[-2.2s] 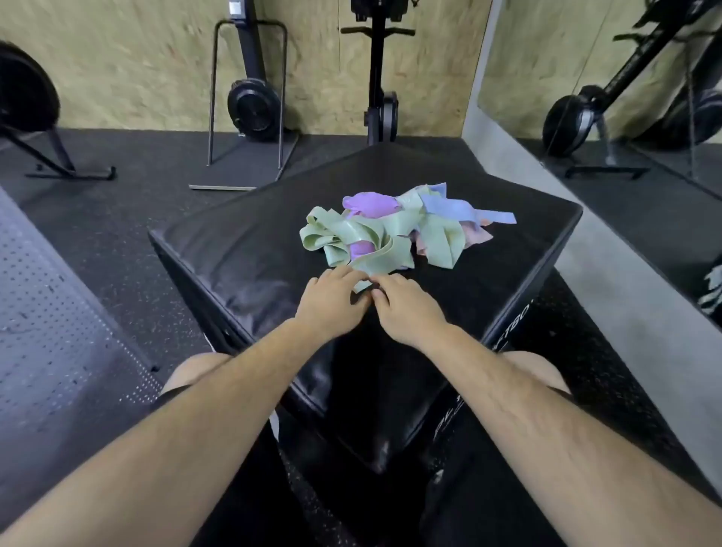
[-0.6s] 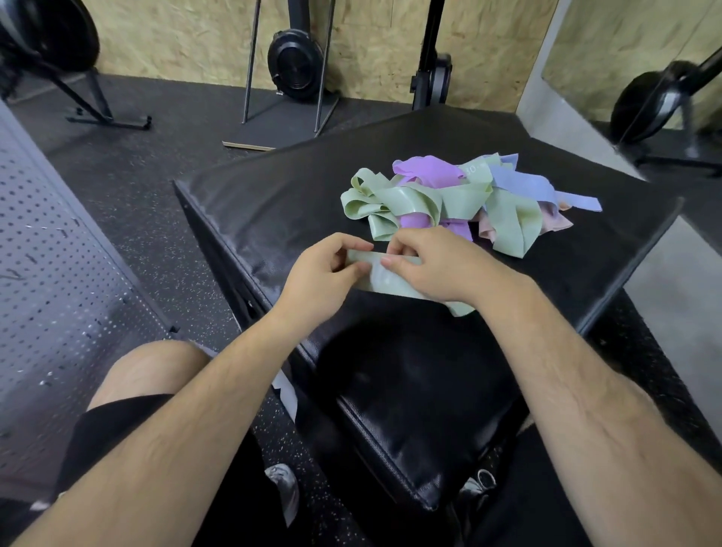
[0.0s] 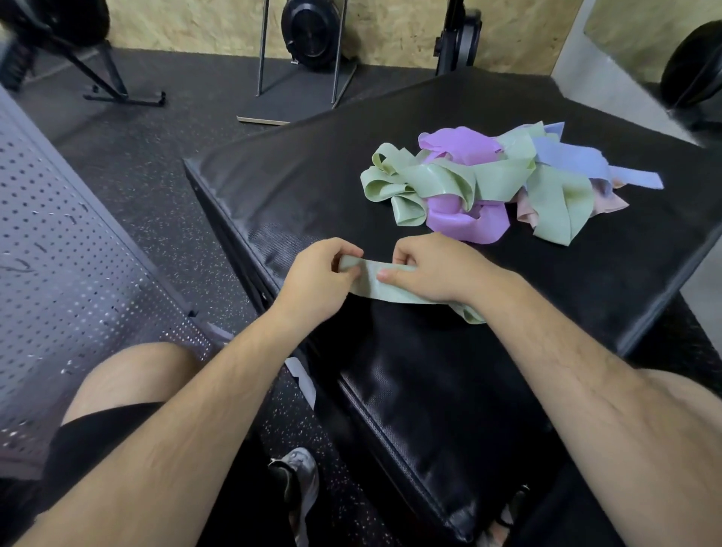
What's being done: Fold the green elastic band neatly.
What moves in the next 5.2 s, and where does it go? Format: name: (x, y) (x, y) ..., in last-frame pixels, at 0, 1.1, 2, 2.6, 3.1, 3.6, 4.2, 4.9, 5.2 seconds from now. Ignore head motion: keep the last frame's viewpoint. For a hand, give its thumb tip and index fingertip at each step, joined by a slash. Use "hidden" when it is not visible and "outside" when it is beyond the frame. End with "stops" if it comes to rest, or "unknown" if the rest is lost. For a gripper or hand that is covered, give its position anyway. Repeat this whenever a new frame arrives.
green elastic band: (393, 286) (419, 285) (443, 290) (454, 295) (399, 288) (409, 287) (423, 289) (404, 289) (368, 285)
left hand: (354, 267)/(362, 255) (386, 283)/(373, 246) (430, 290)/(418, 252) (436, 290)/(425, 256) (485, 300)/(481, 261) (517, 308)/(499, 275) (526, 307)/(526, 264) (509, 300)/(499, 265) (449, 295)/(448, 261)
right hand: (378, 272)/(403, 274) (418, 279)/(455, 280) (446, 280)/(472, 284) (477, 292)/(500, 291) (513, 291)/(527, 293) (520, 295)/(529, 298) (546, 300)/(549, 294) (514, 295)/(506, 278) (463, 300)/(460, 268)

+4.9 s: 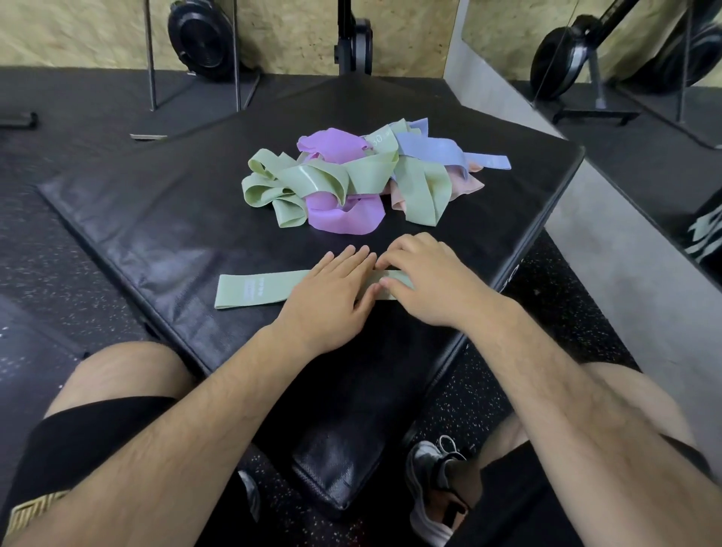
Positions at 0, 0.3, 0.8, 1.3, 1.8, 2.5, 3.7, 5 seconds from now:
green elastic band: (284, 286) (249, 289) (304, 287) (303, 287) (325, 288) stops
green elastic band: (314, 178) (314, 178) (314, 178) (314, 178) (314, 178) (322, 171) (252, 177) (284, 298)
left hand: (376, 281)/(371, 251) (327, 286)/(326, 254) (293, 295)/(287, 256) (280, 296)/(290, 280) (298, 269)/(306, 244) (310, 204)/(314, 161) (233, 20)/outside (249, 177)/(264, 144)
right hand: (383, 276)/(378, 262) (343, 288)/(340, 259) (322, 295)/(321, 261) (328, 296)/(319, 279) (322, 261)/(313, 247) (336, 183)/(332, 167) (247, 19)/(223, 14) (278, 203)/(270, 211)

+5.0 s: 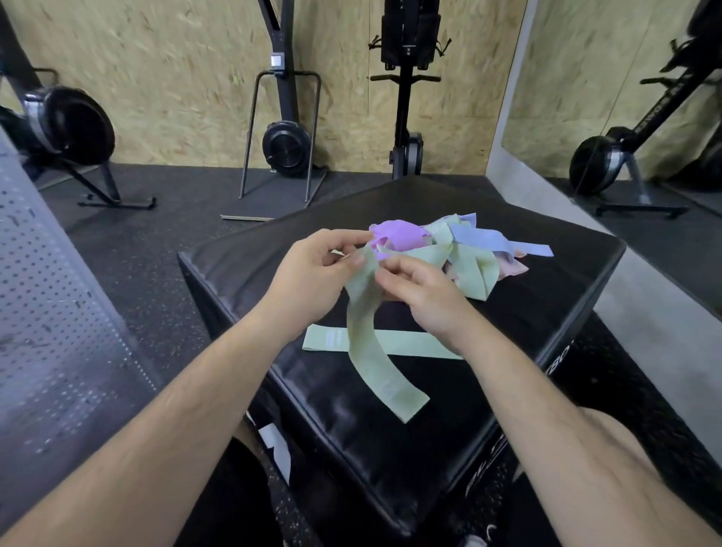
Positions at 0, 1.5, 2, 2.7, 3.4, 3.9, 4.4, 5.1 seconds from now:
green elastic band: (367, 344) (374, 344) (389, 347) (386, 343) (403, 342) (406, 344) (354, 342) (365, 342)
left hand: (361, 254)/(378, 235) (316, 323)/(314, 319) (343, 330)/(342, 309) (353, 339)/(342, 308) (392, 346)/(385, 312) (395, 345)/(393, 313) (429, 352)/(431, 324) (455, 353)/(452, 341)
right hand: (376, 272)/(368, 278) (354, 332)/(375, 332) (351, 332)/(374, 331) (387, 336)/(409, 335) (408, 334)/(422, 333) (419, 337)/(437, 335) (444, 339)/(446, 327) (463, 343)/(461, 340)

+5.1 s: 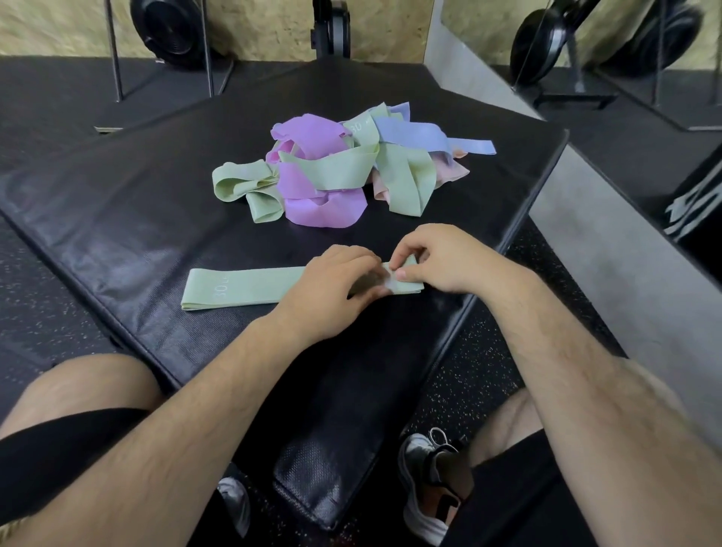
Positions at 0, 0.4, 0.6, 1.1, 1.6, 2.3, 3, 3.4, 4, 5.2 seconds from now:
green elastic band: (276, 285) (277, 286) (276, 285) (298, 284) stops
green elastic band: (247, 185) (247, 185) (247, 185) (247, 185) (243, 174) (248, 183) (249, 198) (261, 172) (284, 160) (298, 241)
left hand: (386, 288)/(382, 273) (378, 291)/(381, 276) (375, 287)/(378, 271) (283, 230)/(292, 223) (251, 205)/(257, 195) (243, 201)/(255, 207) (225, 211)/(222, 212) (233, 196)/(236, 191) (253, 141)/(224, 82) outside
right hand: (395, 274)/(392, 270) (416, 280)/(400, 266) (410, 283)/(396, 264) (300, 238)/(294, 221) (268, 221)/(264, 199) (277, 219)/(271, 199) (266, 221)/(260, 202) (245, 189)/(249, 197) (283, 146)/(275, 132) outside

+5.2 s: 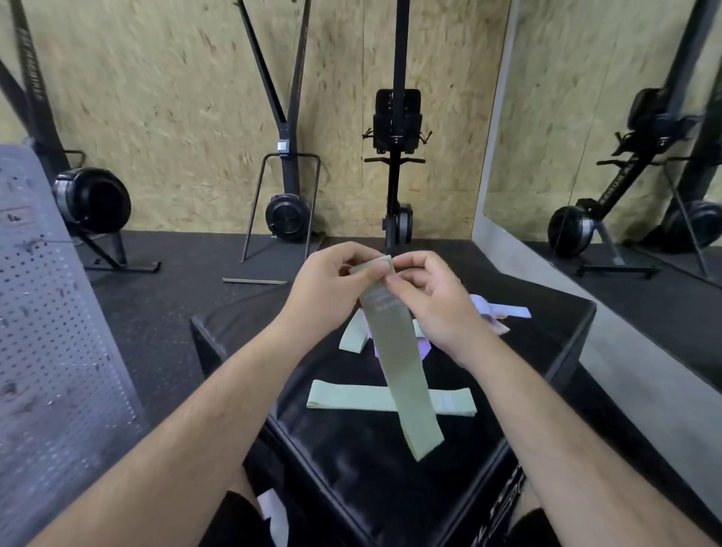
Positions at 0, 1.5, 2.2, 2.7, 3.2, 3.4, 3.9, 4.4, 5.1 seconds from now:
green elastic band: (402, 361) (381, 402) (387, 392) (390, 399) (391, 391) (393, 393) (401, 401) (416, 398) (362, 394)
left hand: (386, 264)/(388, 265) (317, 379)/(317, 375) (346, 390)/(340, 369) (349, 390)/(338, 367) (384, 401)/(369, 368) (385, 401)/(369, 368) (414, 410)/(407, 381) (414, 407)/(410, 384) (448, 413)/(443, 389)
right hand: (384, 275)/(389, 272) (344, 386)/(364, 389) (368, 380)/(388, 385) (374, 387)/(399, 386) (394, 385)/(411, 390) (406, 389)/(427, 392) (406, 394)/(426, 395) (444, 395)/(450, 394) (451, 416)/(447, 393)

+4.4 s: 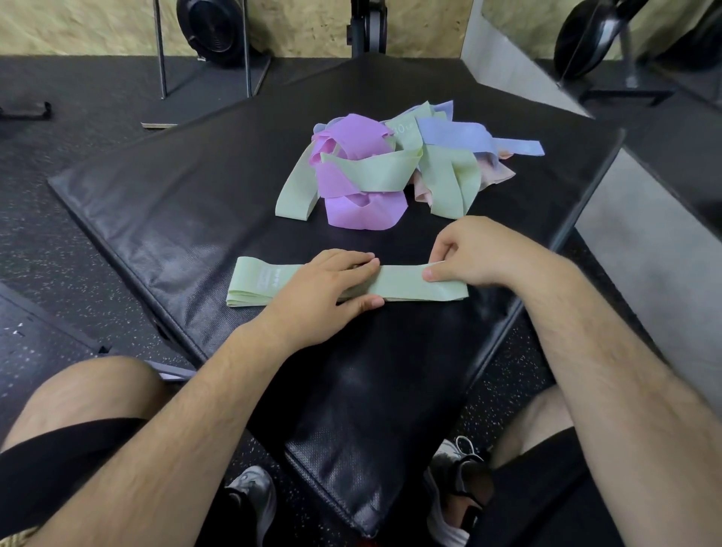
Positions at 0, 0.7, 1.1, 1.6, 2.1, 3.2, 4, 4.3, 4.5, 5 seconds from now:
green elastic band: (386, 281) (307, 283) (303, 282) (363, 283) (346, 281) (337, 279) stops
green elastic band: (299, 189) (299, 189) (299, 189) (299, 189) (299, 189) (297, 178) outside outside (333, 24) (332, 276)
left hand: (382, 297)/(377, 261) (428, 301)/(424, 267) (417, 299)/(414, 272) (367, 305)/(366, 266) (340, 299)/(341, 265) (273, 214)/(284, 200) outside outside unknown
right hand: (424, 274)/(433, 273) (433, 304)/(429, 272) (436, 301)/(431, 273) (370, 303)/(365, 267) (346, 301)/(343, 273) (309, 223)/(301, 201) outside outside outside (279, 216)/(296, 241)

